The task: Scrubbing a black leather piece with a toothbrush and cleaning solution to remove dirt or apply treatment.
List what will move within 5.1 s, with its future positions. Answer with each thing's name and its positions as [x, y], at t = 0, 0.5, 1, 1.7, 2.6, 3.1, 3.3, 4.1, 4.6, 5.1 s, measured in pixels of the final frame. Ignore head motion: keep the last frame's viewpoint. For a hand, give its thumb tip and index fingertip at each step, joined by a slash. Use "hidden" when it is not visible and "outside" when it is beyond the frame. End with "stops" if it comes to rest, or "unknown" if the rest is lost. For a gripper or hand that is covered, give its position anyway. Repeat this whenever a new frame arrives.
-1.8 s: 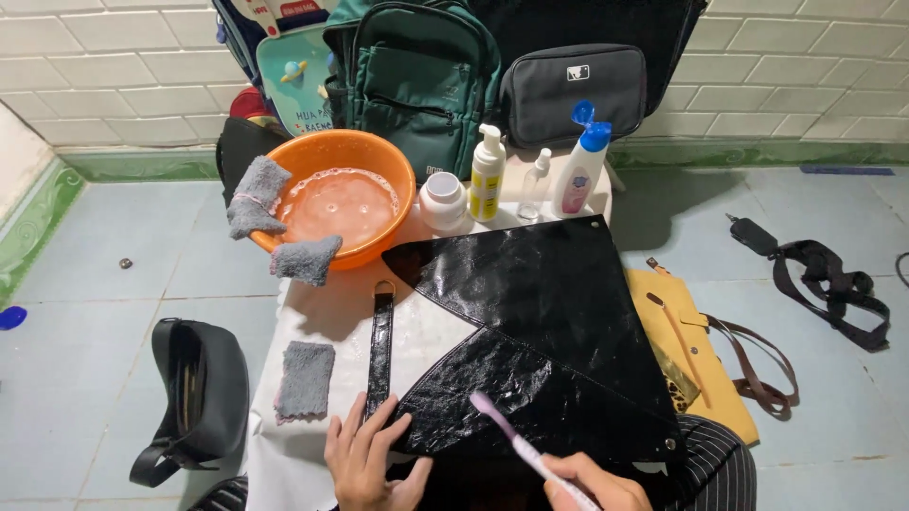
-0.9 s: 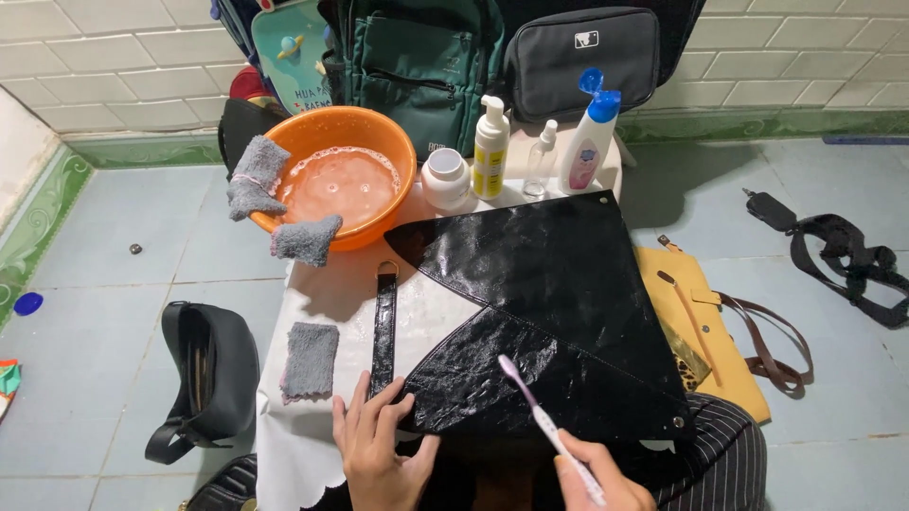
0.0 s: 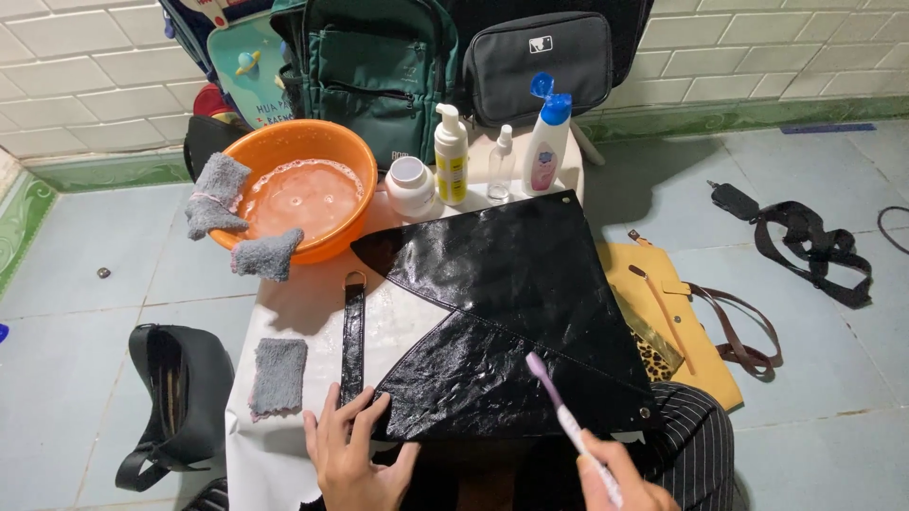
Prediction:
pink and white toothbrush: [568, 420] [600, 447] [612, 483] [574, 443] [583, 456] [547, 430] [553, 391] [523, 269] [577, 253] [559, 245]
left hand: [410, 446]/[389, 402] [409, 448]/[390, 404] [407, 445]/[389, 404] [407, 447]/[389, 408] [408, 447]/[389, 408] [405, 448]/[387, 409] [406, 444]/[388, 406] [421, 434]/[395, 406] [403, 415]/[401, 404] [420, 433]/[396, 407]
right hand: [571, 477]/[570, 451] [604, 486]/[594, 481] outside/[612, 498] [575, 500]/[579, 474] [587, 497]/[583, 475] [551, 453]/[545, 477] [570, 435]/[573, 400] [525, 302]/[535, 303] [568, 278]/[574, 271] [571, 261]/[576, 256]

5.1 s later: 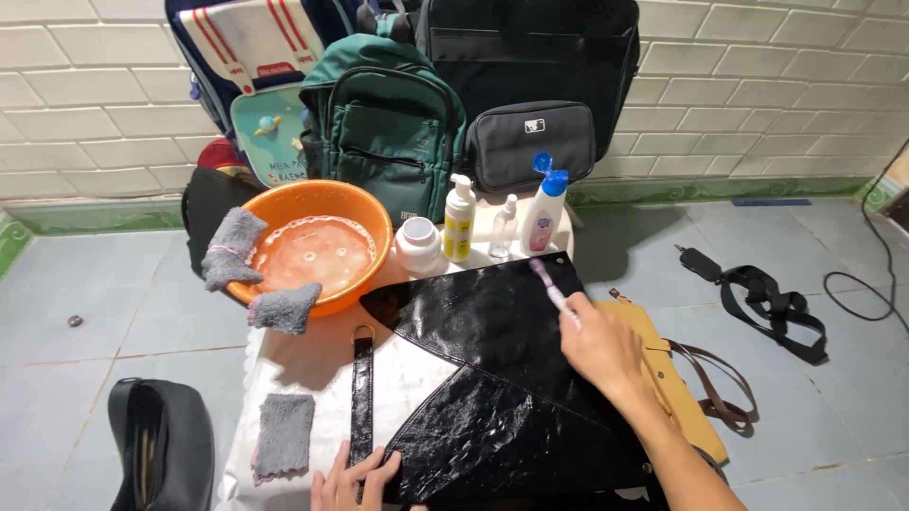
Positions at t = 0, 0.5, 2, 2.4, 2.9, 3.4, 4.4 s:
pink and white toothbrush: [560, 301] [506, 328] [416, 349] [406, 349] [427, 344] [434, 361] [475, 366]
left hand: [429, 493]/[401, 466] outside/[400, 467] stops
right hand: [572, 317]/[575, 311] [524, 352]/[526, 341] [434, 368]/[440, 359] [422, 366]/[427, 357] [442, 363]/[448, 357] [456, 370]/[457, 360] [493, 384]/[488, 373]

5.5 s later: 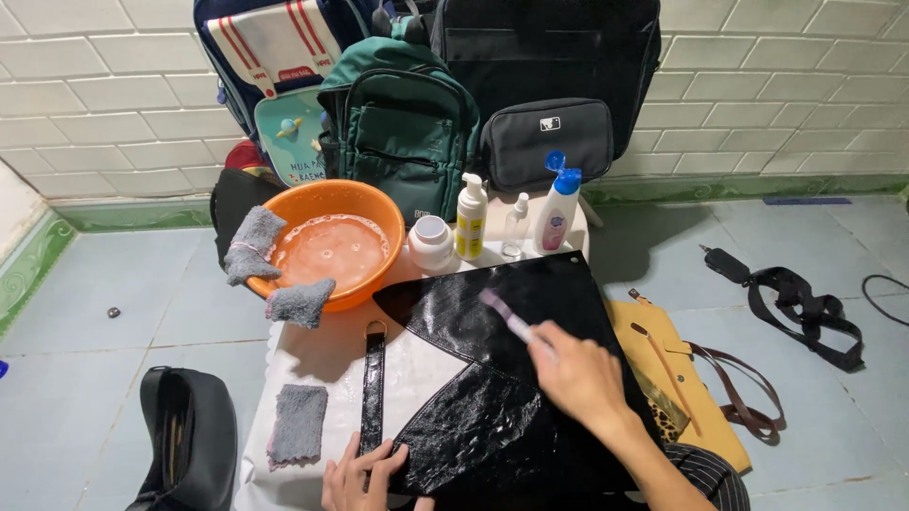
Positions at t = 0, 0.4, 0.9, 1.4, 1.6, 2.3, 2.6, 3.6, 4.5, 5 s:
pink and white toothbrush: [523, 329] [501, 334] [475, 333] [491, 366] [520, 352] [573, 312] [568, 314] [680, 440] [633, 480] [607, 455]
left hand: [432, 497]/[410, 458] [437, 491]/[408, 461] [435, 489]/[406, 460] [435, 488]/[406, 460] [439, 491]/[408, 459] [393, 469]/[399, 454] [390, 464]/[398, 449] [401, 486]/[390, 454] [387, 470]/[386, 451] [418, 494]/[396, 450]
right hand: [541, 346]/[541, 340] [517, 352]/[513, 346] [506, 341]/[506, 333] [528, 368]/[523, 362] [542, 373]/[534, 364] [570, 340]/[571, 329] [574, 339]/[573, 329] [703, 480]/[697, 463] outside/[644, 483] [627, 496]/[626, 447]

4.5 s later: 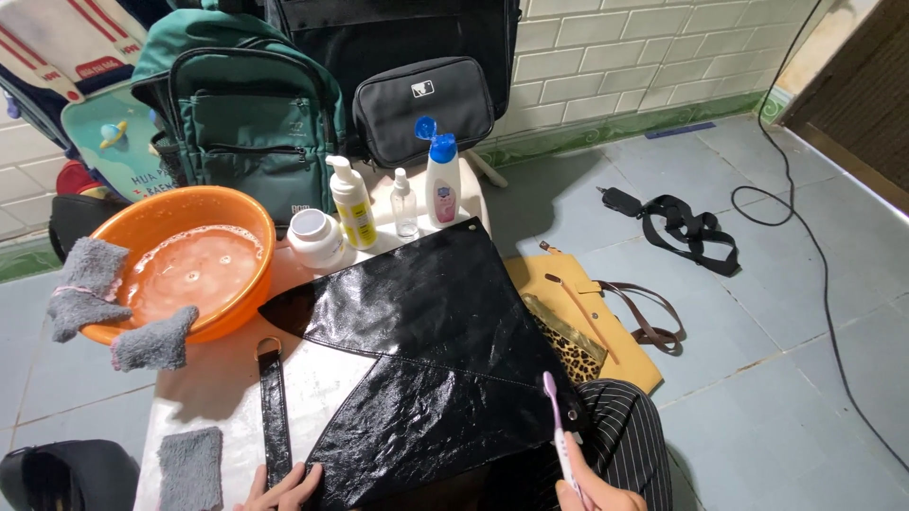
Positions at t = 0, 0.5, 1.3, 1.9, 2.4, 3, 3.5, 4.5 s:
pink and white toothbrush: [561, 441] [529, 428] [510, 400] [503, 378] [492, 391] [511, 375] [488, 385] [474, 349]
left hand: [323, 491]/[320, 472] [359, 507]/[329, 469] [327, 479]/[330, 462] [323, 488]/[325, 472] [367, 507]/[341, 475] outside/[327, 487] outside/[311, 490] outside/[332, 466]
right hand: [577, 492]/[571, 442] [551, 464]/[546, 415] [533, 419]/[519, 374] [515, 408]/[510, 372] [516, 412]/[506, 370] [530, 397]/[520, 370] [515, 413]/[502, 381] [488, 383]/[470, 353]

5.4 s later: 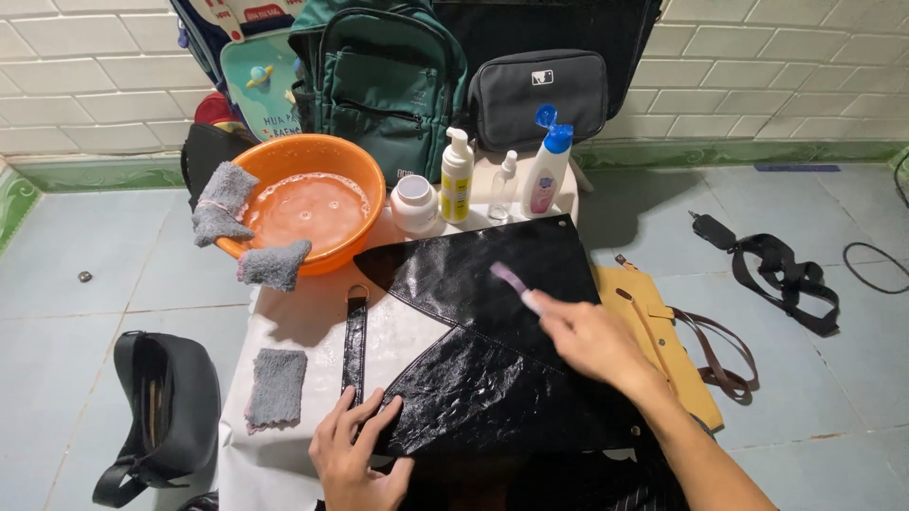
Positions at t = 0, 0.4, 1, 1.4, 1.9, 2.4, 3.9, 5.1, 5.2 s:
pink and white toothbrush: [534, 302] [526, 278] [491, 338] [530, 310] [510, 336] [555, 366] [558, 470] [591, 305] [559, 318]
left hand: [402, 460]/[400, 404] [402, 460]/[399, 402] [401, 458]/[399, 401] [401, 456]/[398, 400] [400, 457]/[397, 399] [403, 456]/[399, 400] [402, 458]/[399, 401] [417, 445]/[397, 398] [414, 446]/[399, 399]
right hand: [562, 310]/[546, 291] [529, 313]/[516, 286] [521, 355]/[506, 328] [543, 343]/[531, 318] [528, 367]/[516, 340] [575, 396]/[563, 365] [591, 493]/[581, 454] [594, 341]/[586, 311] [570, 350]/[558, 322]

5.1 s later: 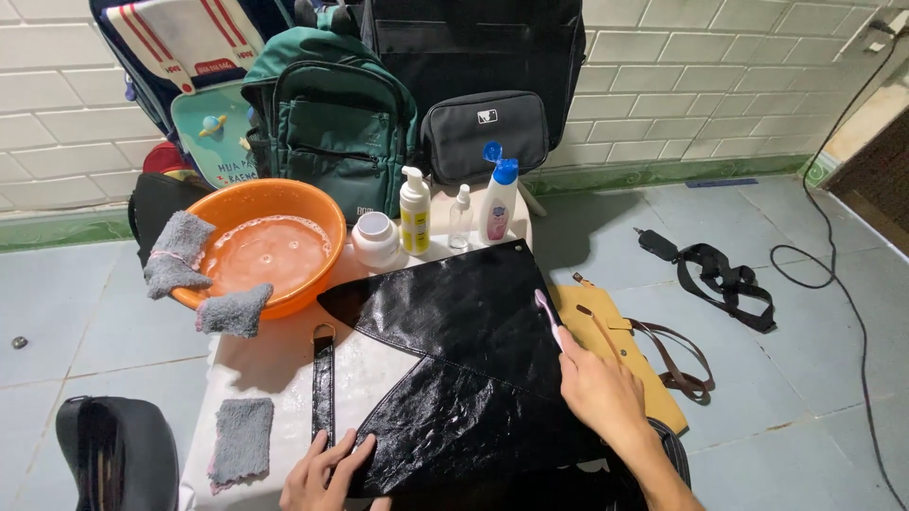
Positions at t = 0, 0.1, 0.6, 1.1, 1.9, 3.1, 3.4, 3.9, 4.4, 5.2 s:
pink and white toothbrush: [557, 335] [527, 350] [535, 326] [535, 298] [472, 301] [454, 320] [466, 350] [494, 380] [492, 380] [447, 377]
left hand: [397, 495]/[375, 446] [395, 497]/[376, 447] [372, 478]/[377, 449] [364, 469]/[375, 450] [369, 470]/[383, 449] [367, 469]/[380, 447] [362, 470]/[378, 448] [369, 475]/[374, 451] [389, 500]/[377, 452] outside/[374, 450]
right hand: [562, 369]/[552, 341] [541, 380]/[527, 354] [543, 358]/[531, 333] [538, 329]/[531, 307] [483, 326]/[476, 307] [465, 355]/[449, 333] [491, 364]/[474, 346] [524, 396]/[507, 369] [519, 404]/[500, 374] [472, 416]/[462, 372]

